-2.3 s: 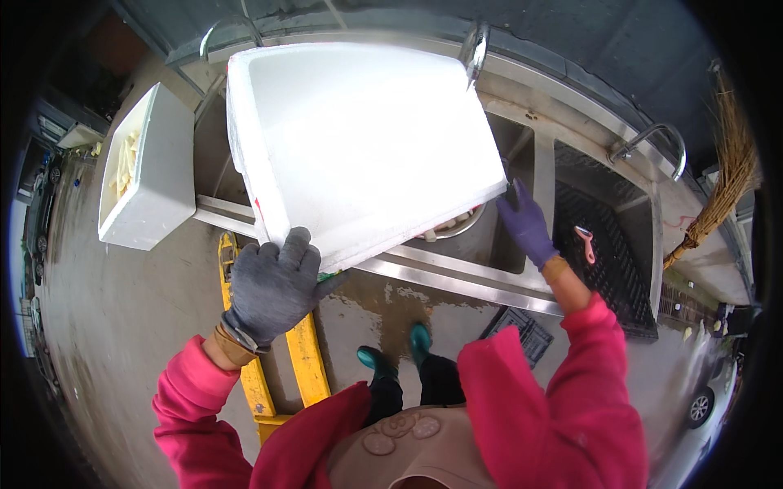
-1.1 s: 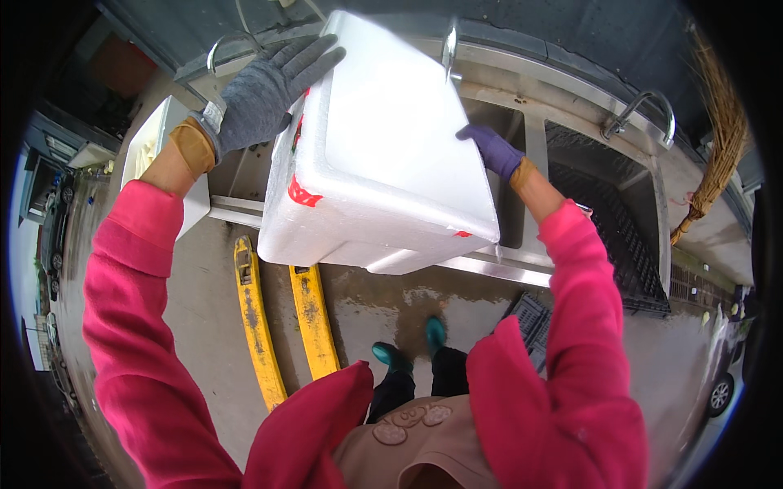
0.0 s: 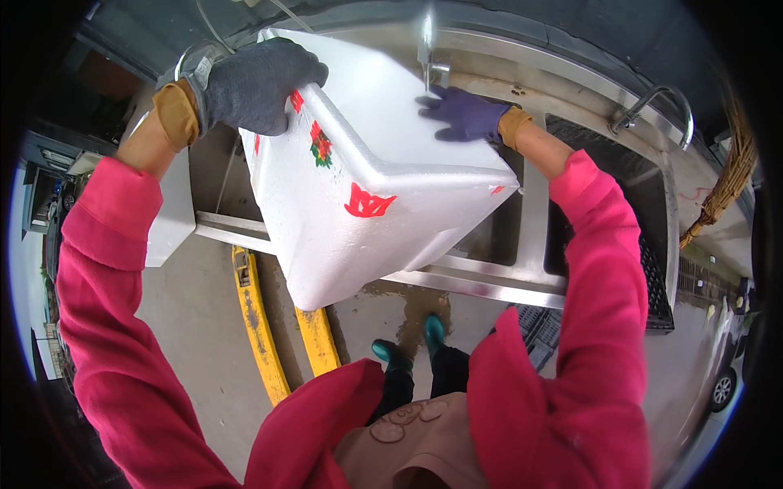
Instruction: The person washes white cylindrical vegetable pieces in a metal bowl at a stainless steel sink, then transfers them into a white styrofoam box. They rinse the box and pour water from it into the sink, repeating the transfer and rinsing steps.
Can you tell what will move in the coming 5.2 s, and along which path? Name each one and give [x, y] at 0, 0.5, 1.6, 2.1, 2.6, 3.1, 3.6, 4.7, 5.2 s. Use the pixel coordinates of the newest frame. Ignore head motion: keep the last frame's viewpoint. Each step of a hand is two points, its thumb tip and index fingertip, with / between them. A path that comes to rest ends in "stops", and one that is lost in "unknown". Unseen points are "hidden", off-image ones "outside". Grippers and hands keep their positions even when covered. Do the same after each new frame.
empty white styrofoam box with red print: [373, 165] [373, 169] [322, 143] [309, 140] [328, 134] [309, 147] [316, 155] [317, 174] [305, 177]
left hand: [279, 116]/[313, 79] [273, 124]/[305, 90] [272, 121]/[262, 72] [266, 146]/[239, 94] [307, 190]/[272, 151] [273, 198]/[238, 167] [198, 111]/[189, 71] [211, 125]/[202, 101] [193, 152]/[182, 132]
right hand: [441, 134]/[423, 109] [459, 131]/[451, 105] [435, 137]/[423, 137] [425, 155]/[416, 142] [438, 185]/[433, 165] [446, 165]/[437, 166] [450, 127]/[444, 122] [420, 158]/[425, 158] [443, 148]/[444, 148]

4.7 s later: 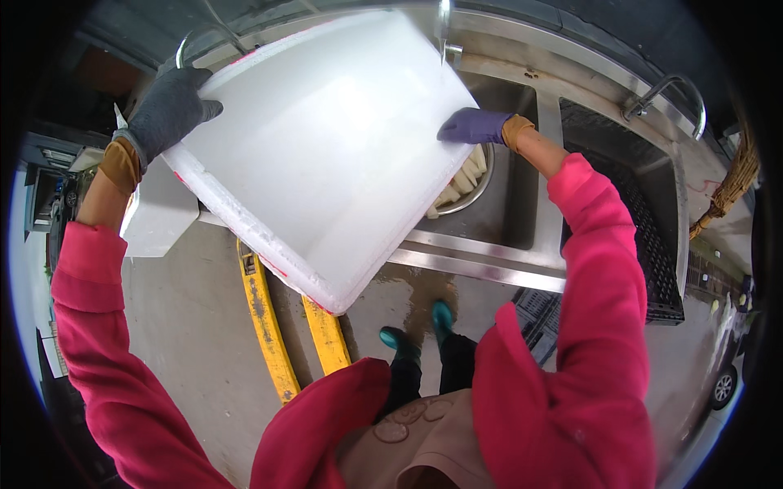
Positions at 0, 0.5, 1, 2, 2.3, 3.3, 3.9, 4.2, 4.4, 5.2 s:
empty white styrofoam box with red print: [328, 153] [315, 156] [309, 165] [356, 135] [372, 130] [395, 147] [408, 138] [402, 146] [381, 178] [224, 369]
left hand: [215, 103]/[205, 79] [196, 132]/[184, 112] [196, 159]/[180, 135] [245, 119]/[280, 73] [278, 73]/[301, 50] [299, 161]/[314, 118] [343, 181]/[329, 160] [335, 187]/[333, 173] [292, 211]/[291, 201] [202, 428]/[175, 400]
right hand: [434, 138]/[438, 138] [459, 127]/[458, 128] [425, 166]/[415, 167] [437, 86]/[428, 87] [434, 78]/[439, 70] [522, 133]/[514, 123] [532, 143]/[528, 138] [519, 156]/[517, 150] [503, 192]/[501, 185] [313, 368]/[317, 344]

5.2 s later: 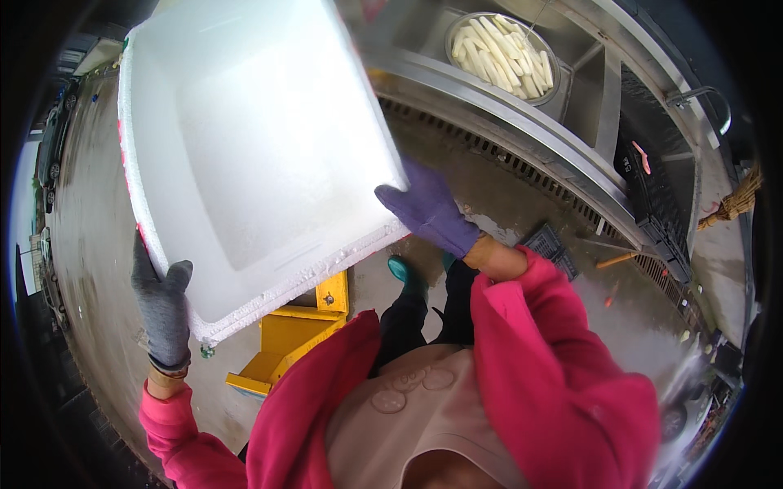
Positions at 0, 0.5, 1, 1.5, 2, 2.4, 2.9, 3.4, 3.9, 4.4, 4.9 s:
empty white styrofoam box with red print: [254, 165] [290, 243] [359, 214] [370, 197] [285, 242] [222, 234] [218, 110] [536, 31] [540, 29] [521, 27] [516, 23]
left hand: [180, 267]/[154, 221] [247, 286]/[235, 259] [377, 171]/[366, 164] [421, 173]/[408, 156] [255, 231]/[234, 217] [177, 331]/[158, 315] [163, 354]/[127, 307] [443, 11]/outside outside [389, 3]/[402, 9] [393, 8]/[406, 16]
right hand: [380, 188]/[386, 165] [358, 265]/[361, 231] [406, 249]/[402, 234] [411, 259]/[406, 246] [334, 258]/[331, 249] [299, 251]/[299, 212] [382, 136]/[377, 73] [596, 96]/[593, 87] [596, 89]/[607, 79] [586, 82]/[603, 69] [589, 84]/[607, 74]

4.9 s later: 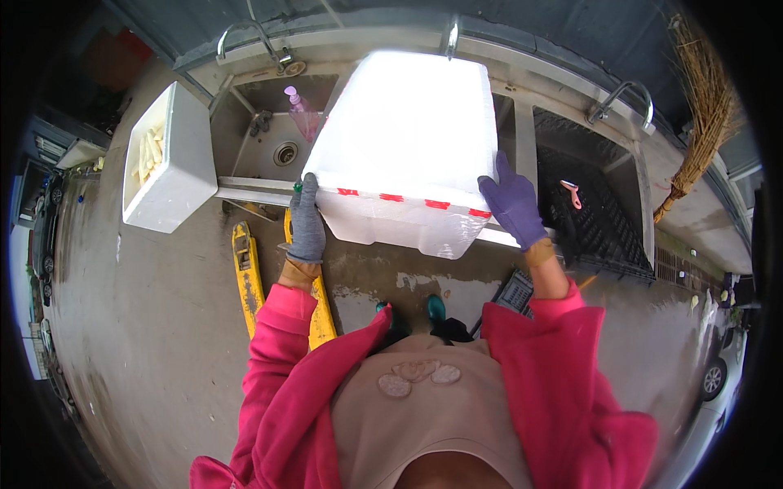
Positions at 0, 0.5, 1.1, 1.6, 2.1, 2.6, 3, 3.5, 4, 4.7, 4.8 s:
left hand: [307, 177]/[321, 172] [314, 169]/[325, 165] [336, 138]/[319, 123] [326, 148]/[319, 131] stops

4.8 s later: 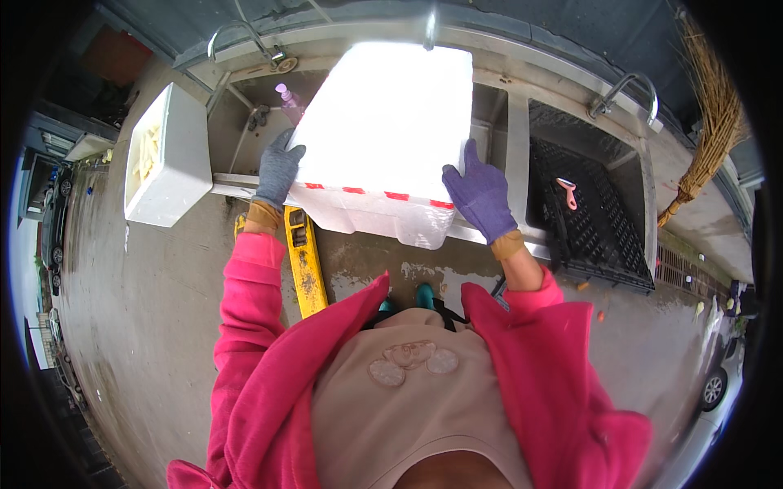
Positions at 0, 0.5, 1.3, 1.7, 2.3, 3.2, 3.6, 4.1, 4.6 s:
empty white styrofoam box with red print: [384, 143] [384, 143] [384, 143] [384, 143] [389, 143] [403, 141] [399, 136] [398, 135] [402, 140]
left hand: [302, 148]/[295, 132] [303, 148]/[295, 131] [302, 148]/[293, 131] [302, 148]/[294, 132] [312, 142]/[306, 125] [322, 164]/[312, 133] [316, 167]/[307, 130] stops
right hand: [443, 171]/[474, 142] [443, 171]/[474, 142] [444, 172]/[469, 145] [444, 173]/[473, 142] [474, 145]/[491, 127] [424, 96]/[442, 98] [397, 140]/[404, 127] [400, 147]/[414, 131] [427, 133]/[445, 121]

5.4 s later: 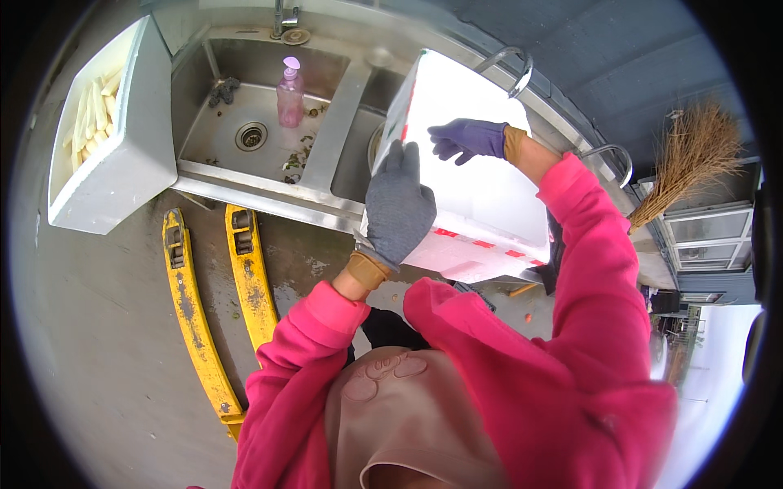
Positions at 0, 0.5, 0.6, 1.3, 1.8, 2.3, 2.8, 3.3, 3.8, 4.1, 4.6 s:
empty white styrofoam box with red print: [459, 171] [450, 169] [456, 175] [471, 137] [426, 131] [424, 126] [410, 132] [405, 130] stops
left hand: [417, 188]/[409, 151] [467, 191]/[438, 151] [462, 196]/[433, 154] [388, 161]/[386, 132] [393, 194]/[379, 177] [416, 179]/[396, 174] [416, 192]/[399, 184] [425, 194]/[407, 189] stops
right hand: [432, 129]/[436, 145] [408, 124]/[409, 129] [431, 133]/[432, 137] [516, 190]/[506, 159] [486, 187]/[477, 166] [492, 154]/[487, 138] [467, 167]/[456, 153] [392, 152]/[393, 125] [434, 193]/[446, 189] [398, 163]/[408, 176] [444, 175]/[454, 175]

